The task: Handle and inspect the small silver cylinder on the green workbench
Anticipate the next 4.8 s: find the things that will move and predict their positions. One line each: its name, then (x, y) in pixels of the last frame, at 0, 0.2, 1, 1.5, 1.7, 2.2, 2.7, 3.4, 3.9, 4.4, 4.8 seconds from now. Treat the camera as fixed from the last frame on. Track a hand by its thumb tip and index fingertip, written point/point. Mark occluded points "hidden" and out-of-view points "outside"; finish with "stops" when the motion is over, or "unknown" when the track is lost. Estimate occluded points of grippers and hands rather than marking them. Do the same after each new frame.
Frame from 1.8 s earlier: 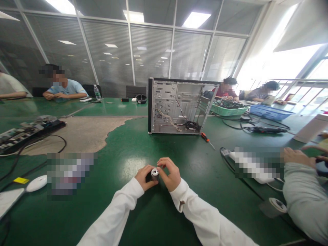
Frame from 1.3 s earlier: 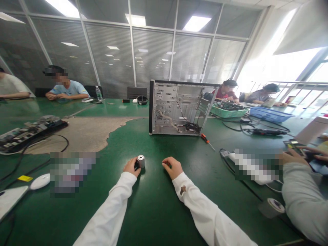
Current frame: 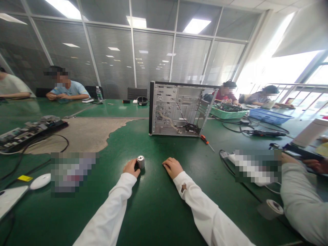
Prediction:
small silver cylinder: (141, 163) (141, 163) (143, 164) (159, 179) (180, 197) (283, 233) (270, 211) (264, 209) (261, 208) stops
left hand: (138, 169)/(139, 160) (138, 169)/(139, 160) (139, 170)/(141, 160) (152, 177)/(154, 175) (151, 174)/(153, 173) stops
right hand: (165, 165)/(163, 165) (167, 163)/(163, 164) (170, 165)/(165, 158) (160, 185)/(155, 174) (183, 204)/(176, 190) (272, 231)/(289, 221) (262, 212)/(277, 201) (253, 207)/(269, 199) (165, 168)/(158, 162) (212, 188)/(206, 181) (278, 208)/(279, 203)

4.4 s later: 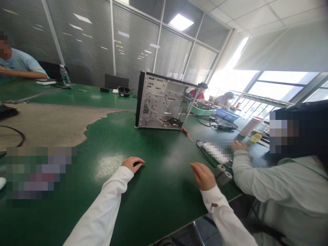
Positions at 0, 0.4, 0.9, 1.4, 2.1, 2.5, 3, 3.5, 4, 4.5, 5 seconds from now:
small silver cylinder: (224, 178) (224, 178) (224, 178) (224, 178) (220, 171) (200, 154) (142, 156) stops
left hand: (141, 164)/(143, 163) (140, 164)/(143, 163) (141, 164)/(143, 163) (141, 163)/(143, 163) (141, 163)/(143, 163) (141, 164)/(143, 163) (140, 160)/(141, 153) (142, 161)/(143, 153) (142, 157)/(139, 151) stops
right hand: (194, 169)/(190, 164) (233, 176)/(233, 173) (230, 174)/(233, 173) (228, 174)/(230, 174) (217, 171)/(217, 163) (197, 158)/(198, 147) (142, 163)/(143, 149) (146, 169)/(146, 149) (146, 172)/(146, 150) (146, 167)/(149, 148) (146, 168)/(147, 150)

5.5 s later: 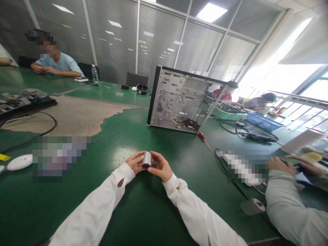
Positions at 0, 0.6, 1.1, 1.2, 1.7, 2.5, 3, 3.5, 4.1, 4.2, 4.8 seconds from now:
small silver cylinder: (147, 161) (151, 161) (153, 155) (154, 155) (154, 155) (150, 164) (149, 163) (150, 163) (149, 161) (149, 161) (151, 165)
left hand: (144, 157)/(147, 152) (147, 155)/(149, 156) (146, 155)/(149, 156) (147, 154)/(148, 156) (149, 157)/(149, 155) (151, 160)/(149, 156) (149, 162)/(150, 155) (151, 165)/(150, 153) (150, 165)/(149, 156) (150, 166)/(150, 157) (151, 172)/(150, 158)
right hand: (148, 171)/(151, 153) (154, 164)/(153, 154) (161, 153)/(154, 156) (162, 153)/(155, 155) (160, 155)/(155, 156) (148, 174)/(154, 154) (149, 176)/(155, 152) (154, 171)/(158, 150) (158, 163)/(160, 150) (158, 161)/(159, 151) (154, 165)/(152, 161)

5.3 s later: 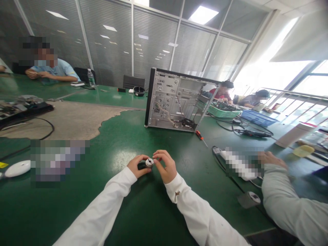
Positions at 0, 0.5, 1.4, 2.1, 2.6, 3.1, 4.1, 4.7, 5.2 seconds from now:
small silver cylinder: (149, 164) (142, 158) (141, 157) (153, 169) (236, 210) (243, 210) (257, 210) stops
left hand: (149, 170)/(149, 160) (142, 161)/(141, 152) (134, 162)/(139, 154) (145, 169)/(147, 169) stops
right hand: (156, 161)/(153, 159) (159, 159)/(157, 158) (167, 160)/(161, 156) (152, 176)/(150, 161) (229, 211)/(234, 201) unknown

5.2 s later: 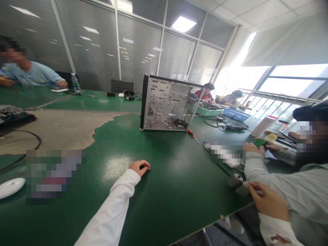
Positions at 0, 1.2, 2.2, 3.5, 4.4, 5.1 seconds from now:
small silver cylinder: (243, 189) (177, 162) (150, 159) (150, 158) (150, 161) (154, 155)
left hand: (147, 167)/(149, 167) (147, 168)/(149, 162) (150, 164)/(149, 156) (150, 160)/(145, 151) (148, 157)/(149, 157) (148, 156)/(150, 161)
right hand: (249, 186)/(250, 185) (177, 164)/(173, 155) (156, 166)/(153, 153) (155, 169)/(154, 152) (154, 169)/(154, 152) (160, 156)/(156, 153)

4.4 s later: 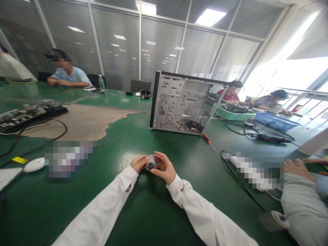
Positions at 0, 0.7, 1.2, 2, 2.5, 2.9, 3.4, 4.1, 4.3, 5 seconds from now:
small silver cylinder: (151, 163) (156, 157) (158, 156) (153, 160) (150, 162) (147, 160) (150, 160) (150, 162) (152, 166) (152, 167)
left hand: (149, 158)/(151, 158) (149, 157)/(151, 162) (150, 162)/(153, 159) (150, 163)/(151, 154) (148, 158)/(146, 156) (148, 159)/(144, 152) (151, 163)/(148, 152) (151, 168)/(150, 159) (152, 173)/(153, 163) (153, 174)/(154, 164)
right hand: (152, 172)/(156, 153) (161, 159)/(158, 155) (163, 156)/(161, 155) (155, 164)/(152, 165) (153, 166)/(150, 171) (152, 167)/(154, 160) (153, 170)/(154, 158) (155, 165)/(154, 157) (155, 165)/(153, 161) (155, 164)/(154, 163)

